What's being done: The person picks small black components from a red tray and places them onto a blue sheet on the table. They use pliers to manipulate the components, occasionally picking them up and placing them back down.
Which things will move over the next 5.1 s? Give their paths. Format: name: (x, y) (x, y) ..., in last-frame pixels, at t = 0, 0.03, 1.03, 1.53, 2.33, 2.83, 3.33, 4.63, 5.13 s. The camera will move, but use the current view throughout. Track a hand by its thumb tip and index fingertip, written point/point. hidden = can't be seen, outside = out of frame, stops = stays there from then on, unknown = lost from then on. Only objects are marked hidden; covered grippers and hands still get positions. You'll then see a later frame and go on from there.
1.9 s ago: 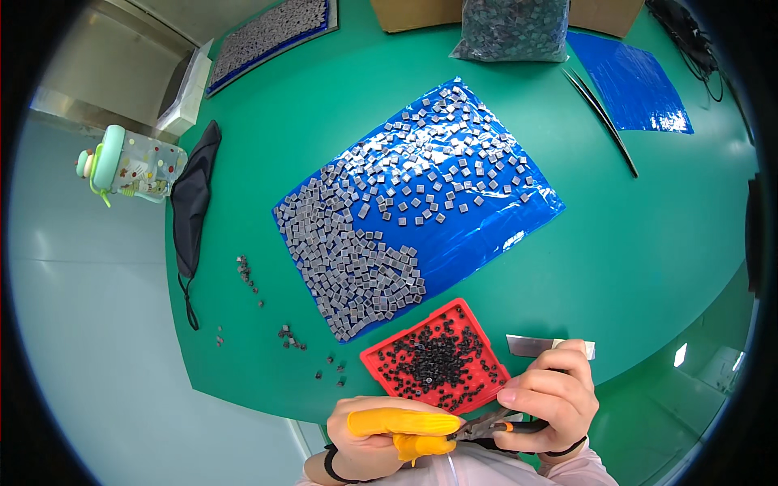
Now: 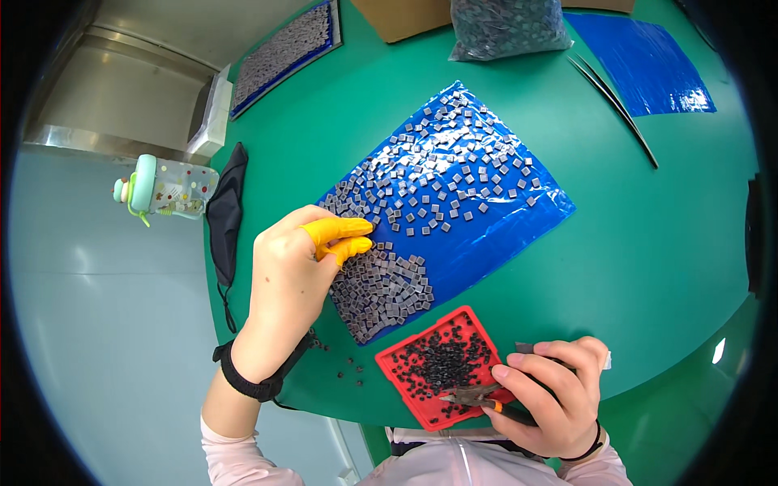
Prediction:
pliers with black and orange handles: (484, 399) (484, 398) (487, 400) (495, 387) (495, 425) (501, 428) stops
left hand: (354, 244)/(360, 220) (352, 244)/(359, 220) (255, 329)/(244, 307) (314, 356)/(304, 344) (437, 418)/(412, 394) (434, 419)/(425, 386) (446, 433)/(442, 417) (455, 428)/(450, 411) (446, 430)/(442, 413)
right hand: (494, 405)/(500, 374) (493, 406)/(500, 374) (499, 408)/(505, 377) (508, 398)/(512, 367) (492, 427)/(501, 395) (496, 432)/(506, 402) stops

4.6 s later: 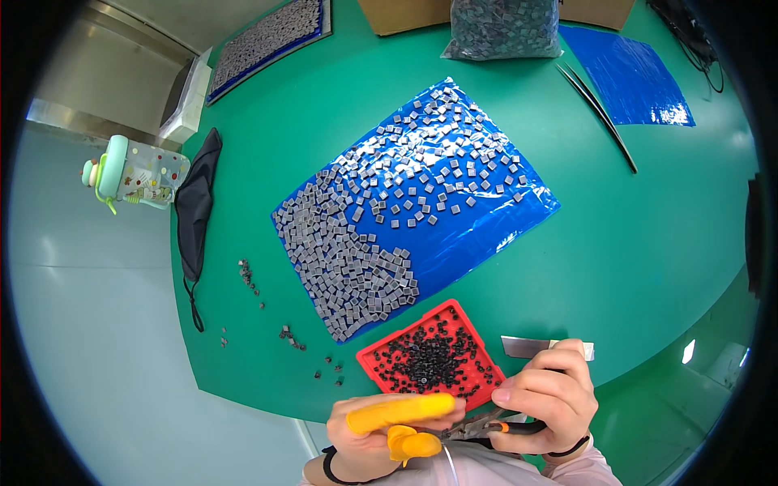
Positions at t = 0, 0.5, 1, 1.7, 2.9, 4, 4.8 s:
pliers with black and orange handles: (491, 425) (490, 425) (491, 422) (478, 389) (469, 397) (473, 392) (482, 395)
left hand: (447, 425)/(439, 407) (436, 427)/(429, 411) (412, 424)/(402, 384) (347, 400)/(335, 382) (346, 240)/(353, 217) (300, 283)/(308, 255) (301, 389)/(290, 382)
right hand: (486, 424)/(497, 397) (483, 426)/(496, 397) (485, 423)/(497, 392) (485, 398)/(492, 366) (476, 403)/(482, 370) (482, 400)/(487, 367) (488, 403)/(496, 369)

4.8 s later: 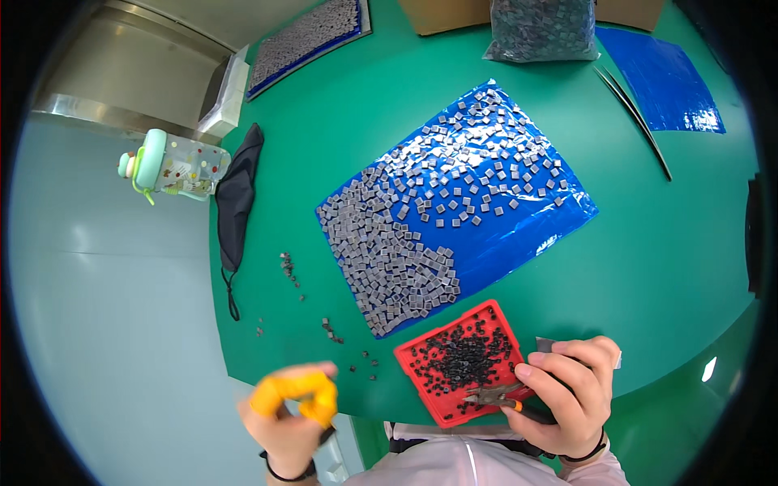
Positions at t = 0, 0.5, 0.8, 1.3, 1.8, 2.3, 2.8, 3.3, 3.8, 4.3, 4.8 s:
pliers with black and orange handles: (507, 399) (508, 416) (508, 414) (517, 425) (512, 429) (513, 432) (510, 434) (515, 430) (510, 431) (518, 428) (526, 425)
small dark square component: hidden hidden hidden (475, 427) (469, 436) (469, 441) (464, 444) (463, 440) (462, 437) (473, 433) (452, 435)
left hand: (328, 384)/(318, 377) (454, 422)/(437, 393) (425, 415)/(443, 401) (450, 413)/(460, 395) (463, 427)/(467, 426) (465, 436)/(472, 418) (458, 435)/(458, 435) (468, 429)/(472, 413) (464, 436)/(466, 428) (460, 442)/(464, 415) (453, 430)/(453, 417)
right hand: (512, 407)/(524, 373) (505, 418)/(522, 385) (505, 416)/(522, 383) (511, 424)/(527, 395) (503, 434)/(520, 401) (501, 438)/(517, 404) (500, 437)/(514, 407) (506, 431)/(527, 403) (502, 433)/(518, 404) (510, 427)/(529, 399) (516, 425)/(537, 395)

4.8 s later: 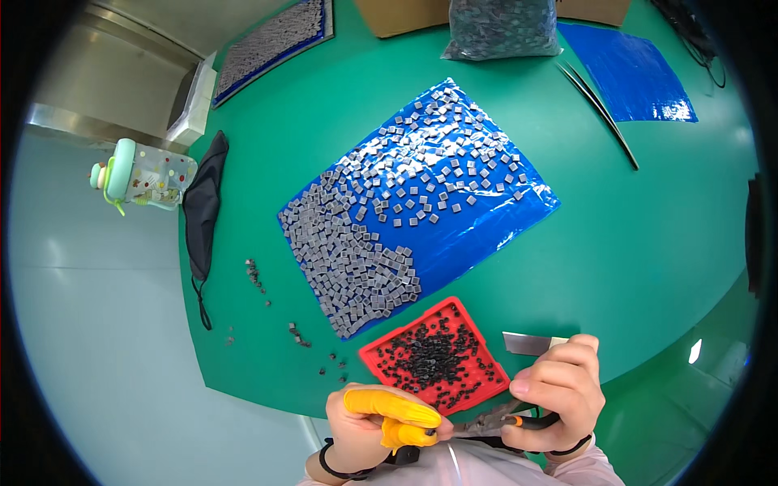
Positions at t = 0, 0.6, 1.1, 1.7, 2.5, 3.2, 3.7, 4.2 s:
pliers with black and orange handles: (504, 418) (485, 399) (481, 397) (477, 400) stops
left hand: (430, 426)/(430, 413) (378, 408)/(367, 392) (323, 238)/(323, 212) (337, 228)/(342, 203) (329, 226)/(335, 203) (333, 223)/(336, 202) (330, 227)/(336, 207) (343, 229)/(342, 209)
right hand: (495, 419)/(513, 388) (489, 405)/(499, 374) (486, 407)/(495, 373) (483, 406)/(490, 374) unknown

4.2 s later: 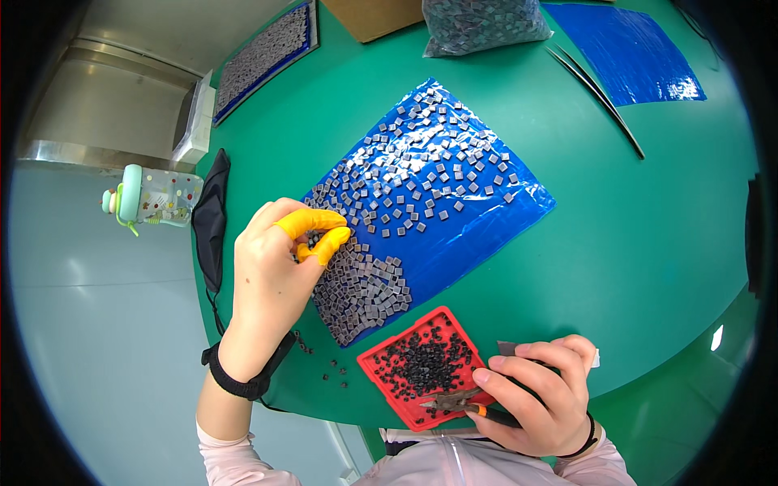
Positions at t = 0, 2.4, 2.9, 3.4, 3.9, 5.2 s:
pliers with black and orange handles: (469, 403) (484, 391) (607, 282) (385, 317) hidden hidden
left hand: (337, 239)/(333, 220) (263, 345)/(253, 326) (303, 378)/(295, 366) (302, 375)/(303, 368) (312, 393)/(318, 383) (319, 403)/(319, 397)
right hand: (475, 409)/(479, 378) (490, 402)/(498, 367) (577, 323)/(621, 245) (414, 267)/(352, 238) (368, 239)/(350, 228) (380, 236)/(361, 225)

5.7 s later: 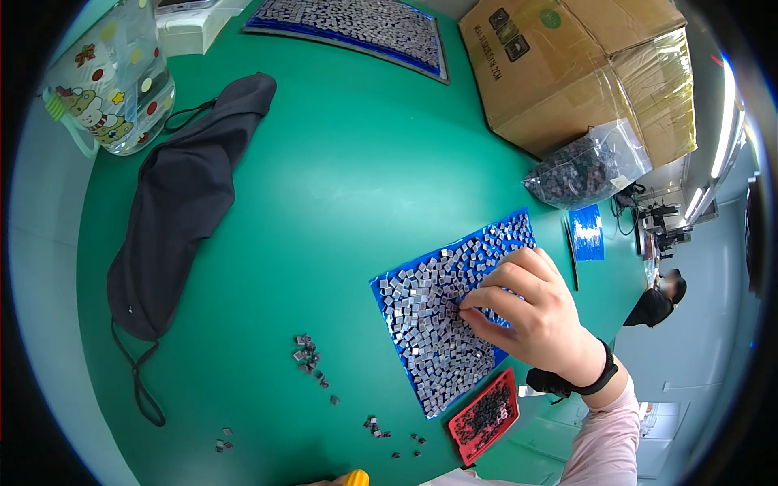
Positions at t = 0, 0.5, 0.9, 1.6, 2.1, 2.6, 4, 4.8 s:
left hand: outside/(350, 482) outside/(349, 484) outside/(340, 478) outside/(334, 477) (340, 485)/(336, 476) outside/(342, 484) unknown
right hand: (473, 313)/(478, 305) (504, 321)/(507, 315) (508, 336)/(509, 330) (513, 335)/(516, 330) (501, 329)/(503, 318) unknown

